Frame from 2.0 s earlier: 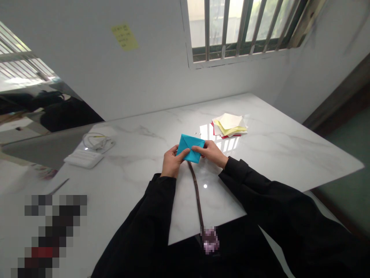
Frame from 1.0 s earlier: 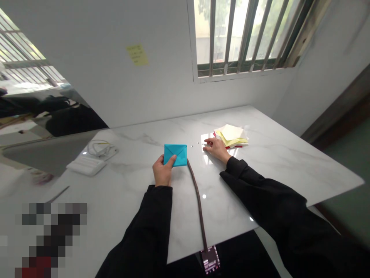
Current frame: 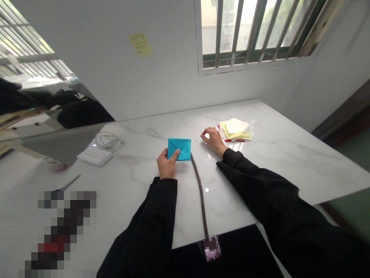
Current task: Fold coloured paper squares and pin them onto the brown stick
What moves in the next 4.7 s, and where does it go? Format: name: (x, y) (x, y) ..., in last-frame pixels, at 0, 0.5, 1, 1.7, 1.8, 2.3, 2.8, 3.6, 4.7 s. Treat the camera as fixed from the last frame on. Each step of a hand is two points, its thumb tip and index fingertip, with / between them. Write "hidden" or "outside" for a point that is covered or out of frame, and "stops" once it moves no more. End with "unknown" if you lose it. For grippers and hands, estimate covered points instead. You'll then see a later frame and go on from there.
folded blue paper square: (179, 149) (181, 149) (189, 151) (196, 155) (196, 155) stops
small metal thumbtack: (201, 136) (206, 146) (203, 143) (199, 153) hidden hidden hidden hidden hidden
left hand: (180, 150)/(176, 149) (182, 149)/(178, 149) (190, 151)/(186, 150) (198, 155)/(195, 152) (197, 155)/(195, 151) (195, 154)/(191, 149) (197, 154)/(193, 151) (197, 153)/(193, 153) (197, 153)/(194, 150)
right hand: (203, 135)/(202, 136) (205, 145)/(207, 146) (205, 141)/(205, 140) (199, 154)/(200, 154) (199, 153)/(200, 153) (199, 152)/(198, 153) (197, 154)/(198, 155) (198, 153)/(197, 154) (197, 151)/(202, 145)

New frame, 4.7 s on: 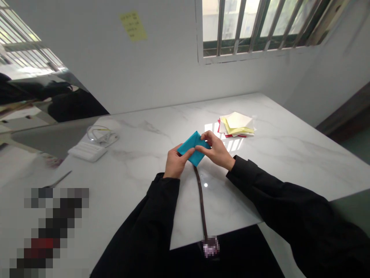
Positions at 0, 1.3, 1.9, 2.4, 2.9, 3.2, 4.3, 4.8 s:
folded blue paper square: (194, 148) (193, 151) (196, 153) (207, 135) (204, 139) (204, 138) (200, 148) (199, 154)
brown wooden stick: (202, 199) (202, 199) (202, 199) (202, 199) (222, 168) (216, 180) (198, 196) (197, 198)
small metal thumbtack: hidden hidden (196, 152) (208, 134) hidden hidden hidden hidden
left hand: (196, 149)/(193, 146) (196, 150)/(191, 148) (187, 143)/(188, 143) (185, 153)/(192, 147) (188, 149)/(188, 147) (183, 140)/(180, 138) (191, 146)/(189, 141) (191, 147)/(191, 141)
right hand: (195, 147)/(201, 141) (195, 149)/(199, 147) (196, 149)/(196, 144) (207, 133)/(209, 132) (204, 137)/(204, 135) (205, 137)/(203, 134) (201, 148)/(197, 142) (200, 155)/(196, 150)

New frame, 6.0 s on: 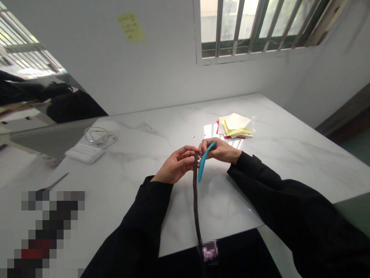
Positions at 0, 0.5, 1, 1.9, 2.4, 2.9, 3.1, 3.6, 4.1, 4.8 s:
folded blue paper square: (204, 159) (202, 159) (198, 155) (195, 156) (190, 151) (172, 140) (177, 130) (181, 129) (185, 133) (189, 134)
brown wooden stick: (195, 208) (197, 211) (196, 210) (195, 211) (196, 207) (204, 180) (202, 173) (198, 175) (198, 179) (198, 183)
small metal thumbtack: hidden hidden hidden hidden (192, 151) (173, 139) (178, 129) (181, 128) (187, 132) (190, 134)
left hand: (196, 160)/(198, 152) (197, 161)/(198, 154) (193, 153)/(197, 150) (193, 153)/(197, 151) (187, 148)/(191, 145) (171, 139)/(169, 140) (178, 144)/(177, 141) (190, 150)/(188, 144) (193, 152)/(189, 147) (196, 154)/(191, 149)
right hand: (203, 159)/(204, 153) (201, 158)/(202, 153) (199, 156)/(195, 151) (197, 157)/(193, 149) (195, 152)/(191, 147) (195, 175)/(194, 181) (193, 165)/(193, 171) (191, 158)/(191, 165) (201, 135)/(199, 151) (205, 131)/(202, 139)

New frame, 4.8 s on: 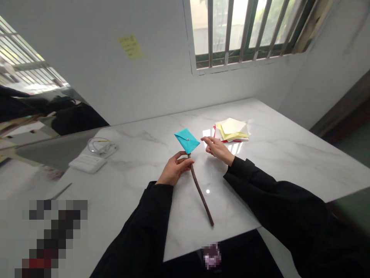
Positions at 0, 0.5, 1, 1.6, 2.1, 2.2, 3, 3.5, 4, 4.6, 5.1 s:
folded blue paper square: (187, 141) (188, 140) (191, 141) (194, 142) (193, 141) (193, 141) (192, 141) (193, 142) (193, 140) (194, 140) (196, 143)
brown wooden stick: (198, 188) (197, 188) (195, 191) (192, 193) (192, 191) (192, 191) (192, 191) (192, 192) (192, 190) (192, 191) (190, 194)
small metal thumbtack: (188, 140) (189, 139) (192, 140) (195, 141) (194, 141) (194, 141) (193, 140) (194, 141) (194, 139) (195, 140) (197, 142)
right hand: (203, 136)/(200, 144) (204, 137)/(201, 141) (205, 136)/(203, 146) (208, 133)/(207, 145) (207, 133)/(207, 146) (207, 133)/(205, 143) (203, 137)/(207, 155) (206, 136)/(204, 138) (207, 134)/(203, 145) (207, 137)/(205, 133) (213, 142)/(207, 145)

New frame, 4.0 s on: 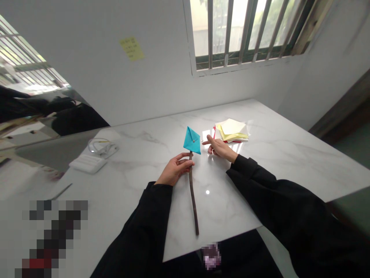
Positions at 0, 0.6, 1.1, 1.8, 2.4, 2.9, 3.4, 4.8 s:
right hand: (207, 135)/(202, 145) (207, 138)/(204, 134) (213, 143)/(207, 145) (207, 137)/(207, 146) (206, 136)/(206, 146) (206, 136)/(205, 146) (205, 138)/(205, 151) (203, 138)/(209, 155)

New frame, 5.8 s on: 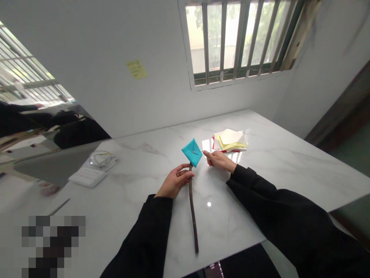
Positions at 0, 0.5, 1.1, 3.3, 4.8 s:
folded blue paper square: (193, 153) (193, 153) (194, 153) (195, 153) (173, 159)
brown wooden stick: (192, 206) (192, 207) (191, 208) (190, 209) (204, 195)
small metal thumbtack: (194, 152) (194, 153) (195, 152) (197, 153) (173, 159)
left hand: (194, 173)/(193, 167) (195, 173)/(193, 167) (195, 174)/(194, 168) (195, 175)/(194, 169) (173, 160)/(172, 159)
right hand: (203, 151)/(208, 167) (205, 147)/(205, 154) (206, 147)/(205, 152) (208, 146)/(215, 162) (195, 192)/(196, 196)

